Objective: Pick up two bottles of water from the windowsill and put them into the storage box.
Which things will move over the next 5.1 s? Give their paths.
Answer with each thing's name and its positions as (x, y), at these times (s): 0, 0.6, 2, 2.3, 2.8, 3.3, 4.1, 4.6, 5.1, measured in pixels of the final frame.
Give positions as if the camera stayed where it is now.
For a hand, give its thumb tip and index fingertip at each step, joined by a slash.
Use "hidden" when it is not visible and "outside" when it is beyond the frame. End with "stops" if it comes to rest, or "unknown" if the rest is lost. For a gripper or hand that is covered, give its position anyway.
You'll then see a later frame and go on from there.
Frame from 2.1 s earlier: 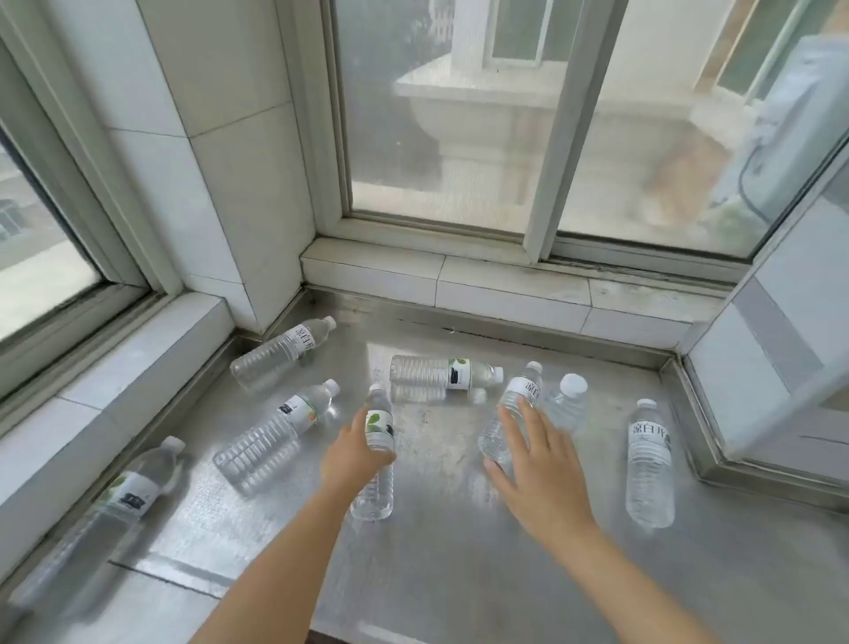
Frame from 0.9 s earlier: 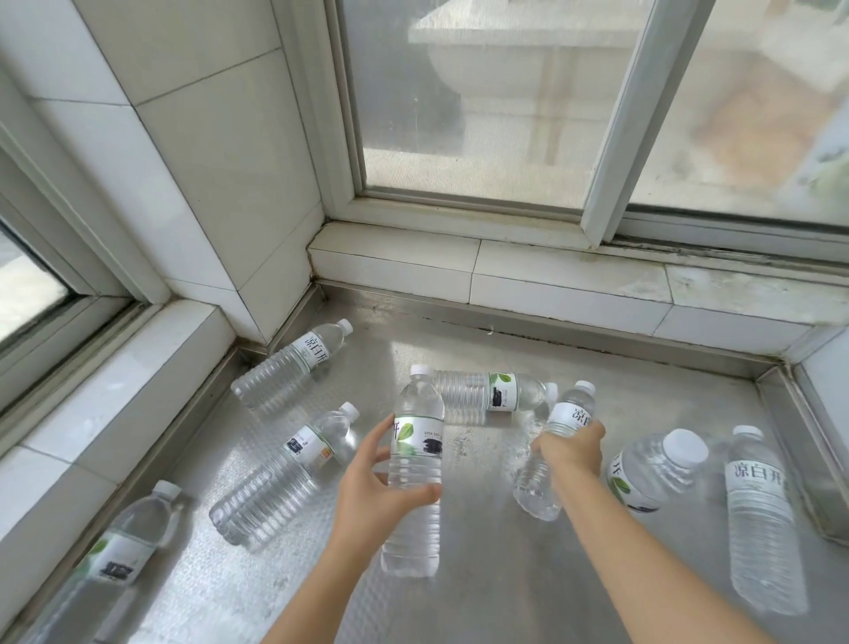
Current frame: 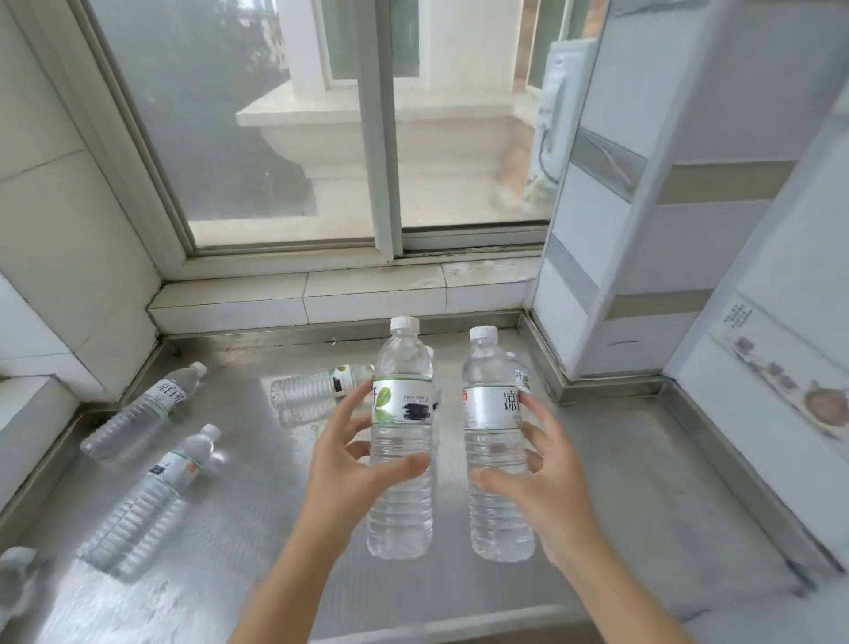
water bottle with green leaf label: (402, 441) outside hidden hidden hidden hidden hidden hidden hidden
water bottle with Chinese lettering: (495, 446) outside hidden hidden hidden hidden hidden hidden hidden
left hand: (429, 471)/(381, 378) outside/(785, 643) unknown
right hand: (470, 484)/(510, 392) outside unknown

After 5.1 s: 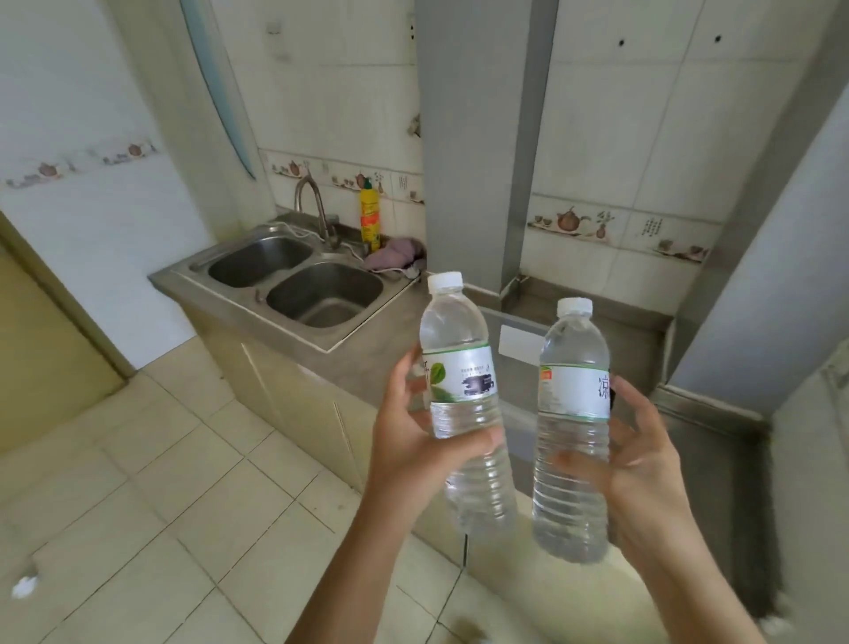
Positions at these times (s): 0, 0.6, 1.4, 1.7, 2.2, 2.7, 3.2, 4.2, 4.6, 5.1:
water bottle with green leaf label: (466, 405) (537, 320) (534, 341) (538, 341) (538, 341) (538, 341) hidden hidden hidden hidden
water bottle with Chinese lettering: (573, 432) (576, 325) (573, 346) (573, 348) (573, 348) (573, 348) hidden hidden hidden hidden
left hand: (501, 447)/(434, 348) (552, 341)/(525, 311) (548, 360)/(530, 329) (549, 321)/(546, 297) (507, 385)/(518, 345) (624, 599)/(671, 537) unknown
right hand: (545, 466)/(600, 380) (549, 337)/(582, 312) (560, 355)/(581, 338) (580, 345)/(600, 333) (553, 417)/(589, 402) outside unknown

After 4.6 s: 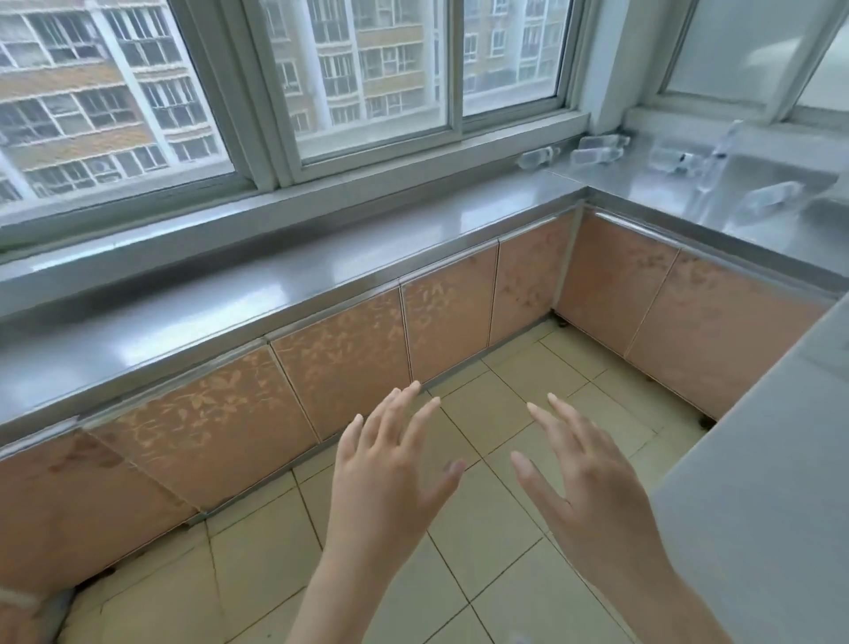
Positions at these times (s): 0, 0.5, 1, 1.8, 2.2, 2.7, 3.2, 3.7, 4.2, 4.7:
water bottle with black-marked label: (539, 158) (539, 158) (539, 158) (539, 158) (539, 158) (539, 158) (542, 158) (542, 157) (541, 161) (560, 136)
left hand: (458, 473)/(433, 413) (544, 269)/(528, 237) (564, 197)/(555, 178) (594, 150)/(587, 142) (592, 142)/(584, 135) (570, 141)/(562, 135) (549, 161)/(544, 154) (550, 157)/(544, 151) (546, 163)/(542, 154) (570, 134)/(557, 127)
right hand: (519, 459)/(526, 404) (577, 260)/(579, 245) (586, 189)/(593, 184) (614, 143)/(620, 142) (623, 123)/(623, 128) (602, 130)/(604, 134) (585, 150)/(591, 149) (580, 159)/(584, 146) (583, 156)/(592, 153) (591, 137)/(601, 130)

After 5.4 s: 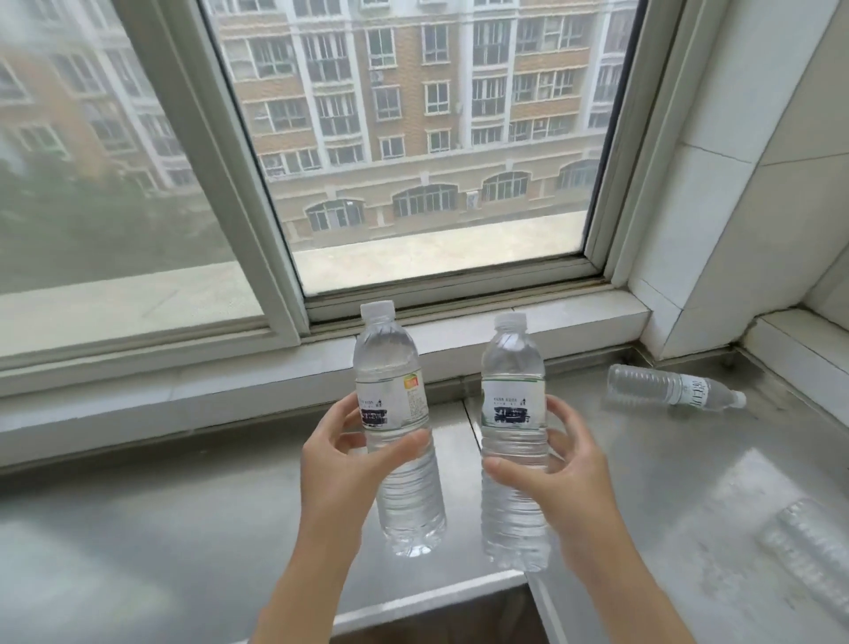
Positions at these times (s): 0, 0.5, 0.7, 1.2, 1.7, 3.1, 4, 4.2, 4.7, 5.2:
water bottle with black-marked label: (399, 430) outside outside hidden hidden hidden hidden hidden hidden hidden
water bottle with black-marked label: (515, 441) (107, 578) outside hidden hidden hidden hidden hidden hidden hidden
left hand: (426, 445)/(378, 391) outside outside unknown
right hand: (484, 473)/(534, 399) outside/(155, 485) outside unknown

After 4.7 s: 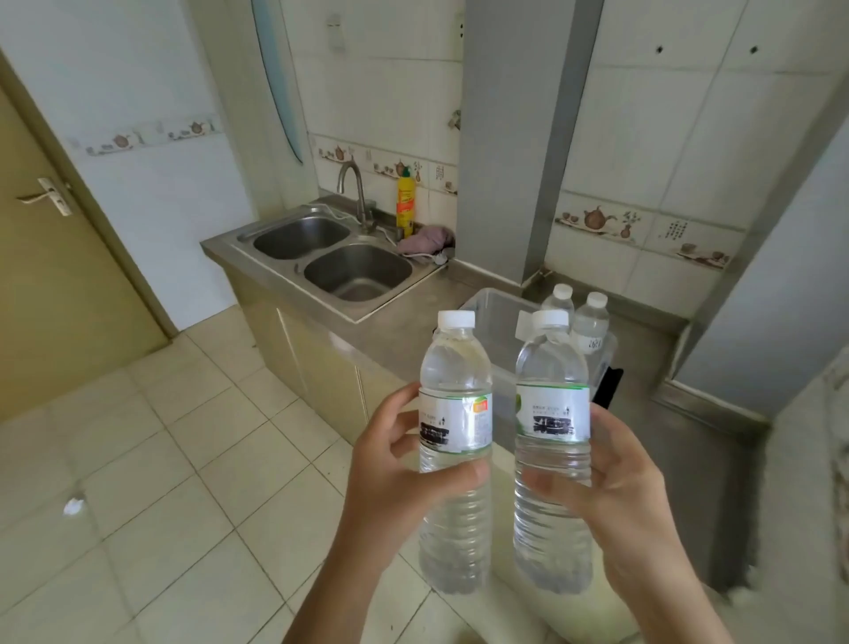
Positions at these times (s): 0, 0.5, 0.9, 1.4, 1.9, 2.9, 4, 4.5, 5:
water bottle with black-marked label: (455, 451) (536, 283) (548, 276) (547, 313) (544, 316) (541, 296) hidden hidden hidden
water bottle with black-marked label: (552, 451) (584, 318) (582, 295) (580, 317) (572, 315) (569, 306) hidden hidden hidden
left hand: (485, 482)/(434, 386) (549, 324)/(519, 265) (558, 317)/(543, 275) (558, 350)/(540, 321) (555, 356)/(540, 321) (655, 392)/(684, 384) unknown
right hand: (521, 487)/(563, 408) (561, 349)/(603, 312) (559, 329)/(600, 306) (556, 350)/(594, 337) (558, 345)/(587, 333) (665, 431)/(725, 424) unknown

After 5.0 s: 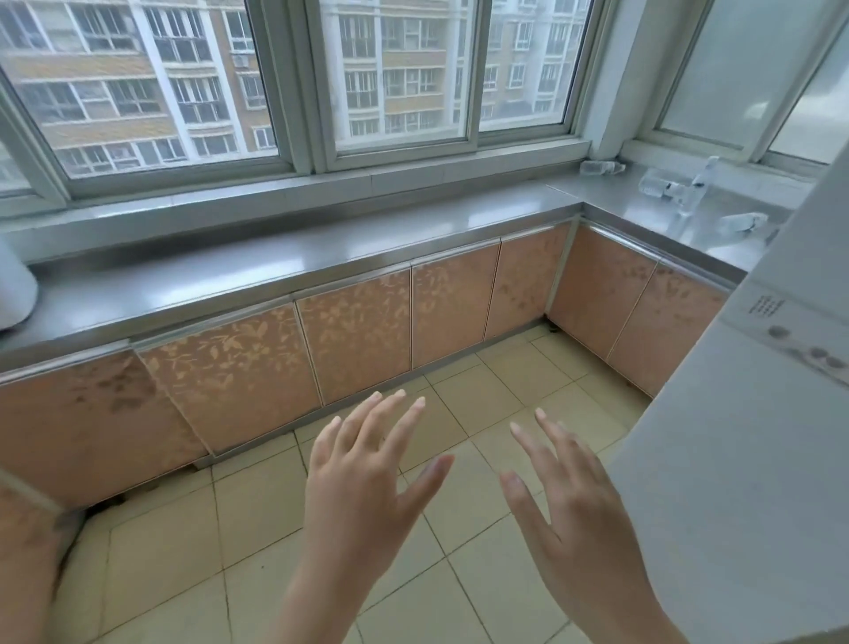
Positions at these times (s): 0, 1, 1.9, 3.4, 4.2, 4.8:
water bottle with black-marked leaf label: (698, 187) (698, 187) (698, 187) (697, 184) (725, 161) (725, 127)
water bottle with Chinese lettering: (743, 223) (743, 223) (743, 223) (741, 218) (748, 188) (749, 147)
left hand: (443, 455)/(418, 410) (520, 210)/(509, 204) (604, 169)/(596, 169) (702, 199)/(692, 190) (728, 168)/(717, 166) (726, 135)/(730, 134)
right hand: (518, 478)/(509, 416) (554, 209)/(557, 208) (632, 169)/(636, 171) (733, 209)/(755, 214) (740, 187)/(763, 175) (736, 140)/(774, 134)

